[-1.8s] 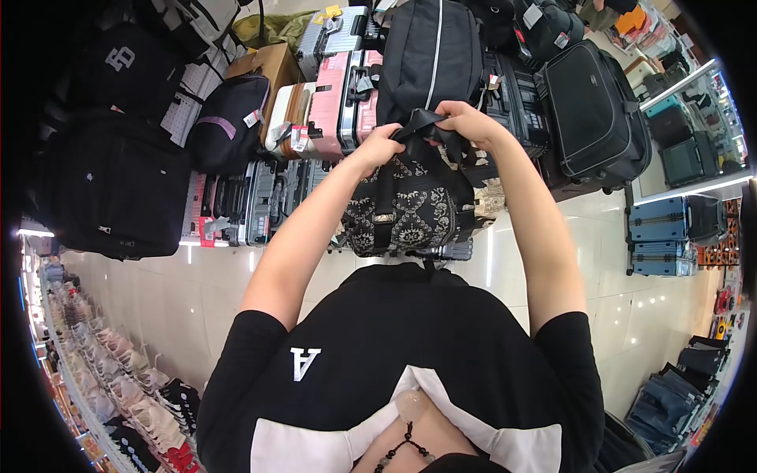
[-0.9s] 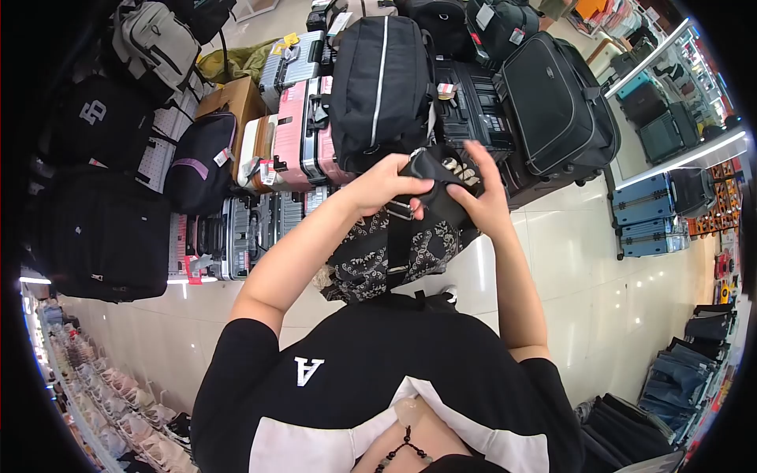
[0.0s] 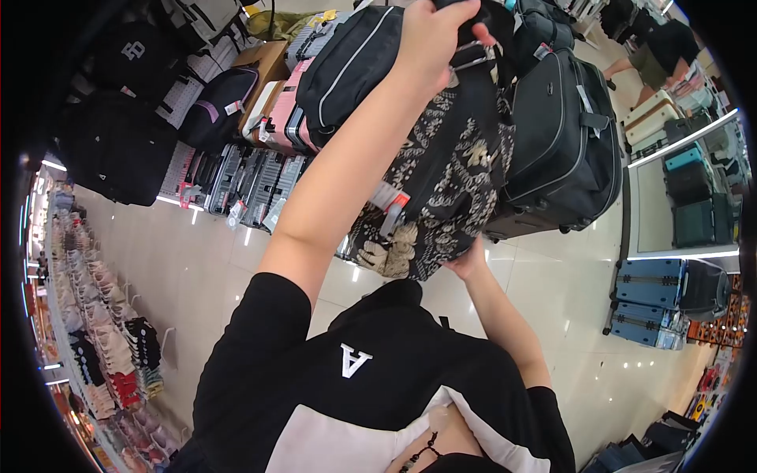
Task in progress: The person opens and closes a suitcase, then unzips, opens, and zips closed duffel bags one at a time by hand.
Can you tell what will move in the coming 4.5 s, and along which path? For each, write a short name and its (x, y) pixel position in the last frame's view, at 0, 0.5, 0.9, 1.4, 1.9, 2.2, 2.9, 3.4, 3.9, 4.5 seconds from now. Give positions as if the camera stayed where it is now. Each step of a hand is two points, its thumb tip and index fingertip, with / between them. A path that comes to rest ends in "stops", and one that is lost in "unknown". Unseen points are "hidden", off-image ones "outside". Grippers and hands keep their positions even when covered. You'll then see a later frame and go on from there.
black elephant-print duffel bag: (435, 171) (476, 77) (480, 77) (474, 70) stops
gray-green duffel bag: (542, 28) (542, 28) (542, 28) (542, 28) (542, 28) (542, 28) (542, 28) (542, 26) (523, 24) (548, 19)
left hand: (472, 0)/(474, 9) outside (496, 77)/(474, 56) (612, 163)/(600, 136) (598, 165)/(590, 139) (598, 149)/(588, 122) (612, 146)/(606, 157) (620, 90)/(622, 96) (610, 56)/(610, 54) (578, 35)/(567, 21)
right hand: (478, 218)/(447, 218) (525, 112)/(512, 121) (571, 102)/(570, 80) (611, 130)/(608, 108) (618, 137)/(616, 114) (625, 124)/(619, 106) (600, 62)/(595, 47) (551, 1)/outside outside (577, 11)/(561, 4)

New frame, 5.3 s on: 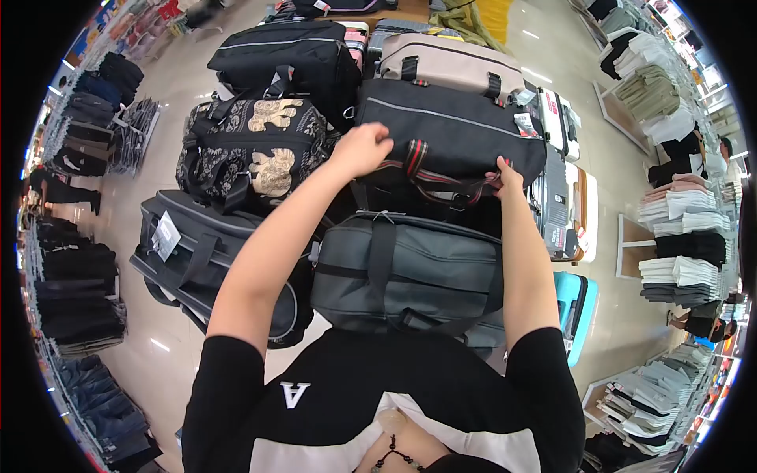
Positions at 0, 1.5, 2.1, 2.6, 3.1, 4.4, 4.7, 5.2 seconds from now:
gray-green duffel bag: (408, 274) (408, 274) (408, 274) hidden hidden (449, 133) stops
black duffel bag with red-green striped handles: (450, 137) (486, 221) (497, 183) hidden hidden (445, 269) (445, 279) (438, 289)
left hand: (390, 143)/(383, 132) (470, 77)/(436, 61) (467, 57)/(435, 48) unknown
right hand: (498, 155)/(493, 165) (605, 365)/(586, 346) (447, 362)/(457, 328) unknown

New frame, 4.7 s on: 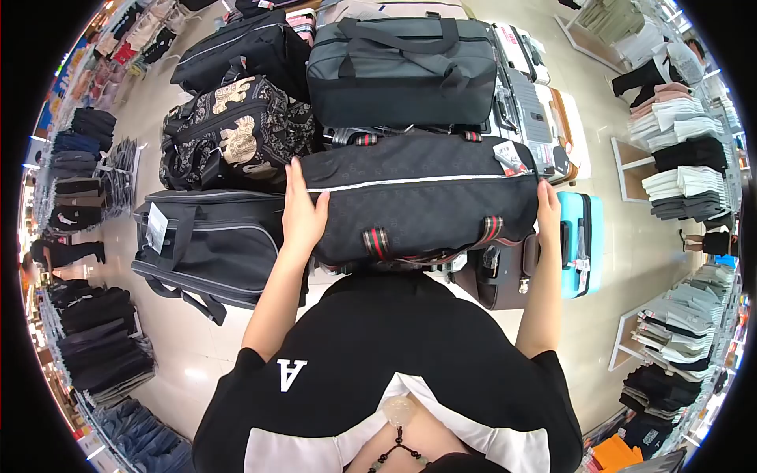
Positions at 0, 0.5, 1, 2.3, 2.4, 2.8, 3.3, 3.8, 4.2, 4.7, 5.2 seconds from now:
black duffel bag with red-green striped handles: (420, 196) (415, 207) (419, 207) (431, 198) (431, 198) (432, 198) (427, 197) (431, 199) (415, 200) (404, 198) (407, 200)
left hand: (324, 191)/(296, 160) (299, 215)/(291, 203) (315, 214)/(298, 185) (507, 185)/(508, 170) (512, 184)/(516, 168) (526, 196)/(530, 187) (527, 204)/(520, 198) (421, 189)/(415, 188) (282, 192)/(276, 194) (321, 195)/(317, 180) (382, 248)/(379, 237)
right hand: (541, 184)/(537, 180) (539, 205)/(535, 198) (534, 209)/(530, 201) (536, 198)/(529, 193) (535, 200)/(529, 194) (534, 202)/(529, 195) (535, 193)/(531, 196) (540, 191)/(535, 195) (536, 194)/(536, 195) (428, 190)/(420, 165) (430, 125)/(430, 118)

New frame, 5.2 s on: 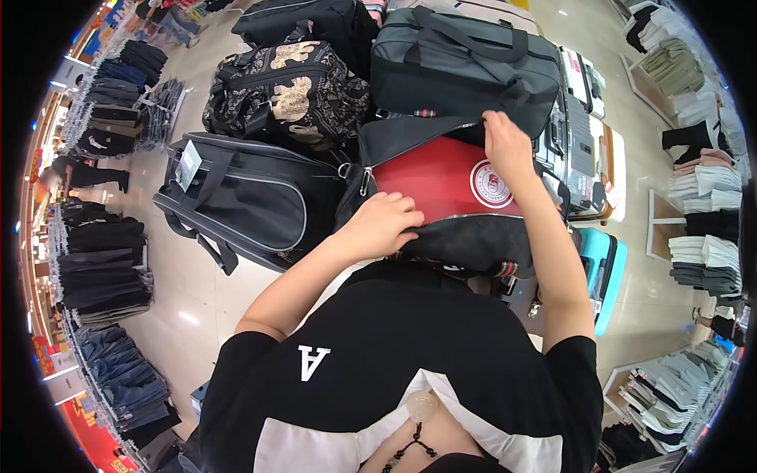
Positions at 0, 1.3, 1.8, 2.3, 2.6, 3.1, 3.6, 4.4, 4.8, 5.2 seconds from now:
black duffel bag with red-green striped handles: (447, 195) (451, 188) (440, 193) (442, 184) (441, 184) (439, 189) (435, 196) (436, 202) (433, 201) (435, 190)
red stuffing cushion with white logo: (440, 180) (440, 180) (440, 180) (440, 180) (440, 180) (440, 180) (440, 180) (440, 180) (440, 180) (417, 184)
left hand: (413, 236)/(412, 225) (363, 118)/(365, 113) (376, 120)/(369, 115) (437, 79)/(426, 76) (442, 91)/(436, 82) (380, 255)/(392, 253) (377, 260)/(393, 262) (384, 243)/(377, 239) (407, 119)/(405, 104) (422, 95)/(412, 99)
right hand: (486, 128)/(488, 121) (563, 189)/(561, 173) (507, 200)/(519, 176) (428, 275)/(435, 271) (432, 269)/(422, 261) (423, 242)/(419, 239) (396, 265)/(391, 256) (469, 265)/(485, 264) (449, 161)/(453, 138) (437, 144)/(449, 134)

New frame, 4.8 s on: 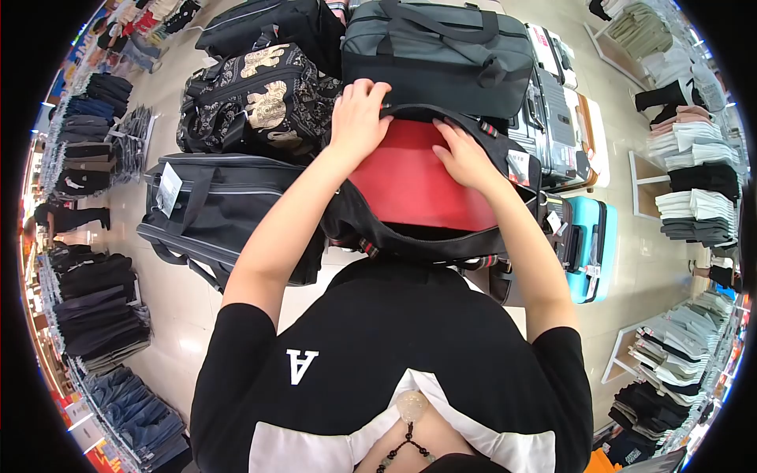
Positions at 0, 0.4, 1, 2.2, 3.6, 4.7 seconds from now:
black duffel bag with red-green striped handles: (426, 189) (425, 178) (431, 191) (433, 177) (430, 177) (427, 167)
red stuffing cushion with white logo: (419, 175) (416, 175) (434, 201) (420, 200) (422, 192) (430, 155)
left hand: (391, 110)/(387, 95) (403, 84)/(392, 89) (444, 97)/(435, 92) (424, 75)/(412, 72) (415, 73)/(405, 66) (337, 160)/(327, 166)
right hand: (437, 147)/(439, 124) (422, 132)/(432, 121) (437, 162)/(438, 158) (413, 189)/(420, 150) (408, 157)/(430, 134) (341, 185)/(353, 169)

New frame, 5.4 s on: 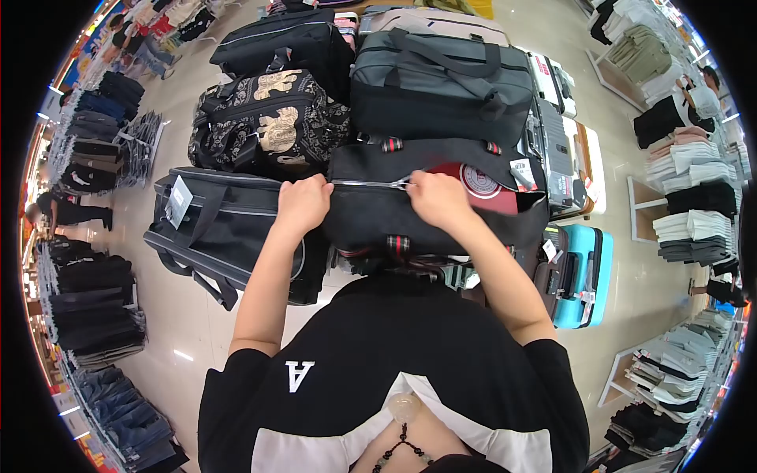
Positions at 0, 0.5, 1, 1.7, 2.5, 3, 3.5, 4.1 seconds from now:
black duffel bag with red-green striped handles: (435, 197) (432, 200) (433, 199) (434, 204) (430, 204) (440, 200) (438, 184) (435, 174)
left hand: (329, 185)/(320, 192) (309, 188)/(301, 194) (325, 181)/(317, 163) (419, 198)/(421, 185) (423, 235)/(425, 210) (422, 198)/(423, 179) (375, 152)/(363, 139) (357, 228)/(357, 227)
right hand: (415, 186)/(421, 187) (560, 209)/(564, 213) (555, 204)/(551, 205) (565, 205)/(552, 197) (539, 201)/(551, 192) (429, 184)/(436, 142) (505, 72)/(499, 69) (494, 50)/(490, 47)

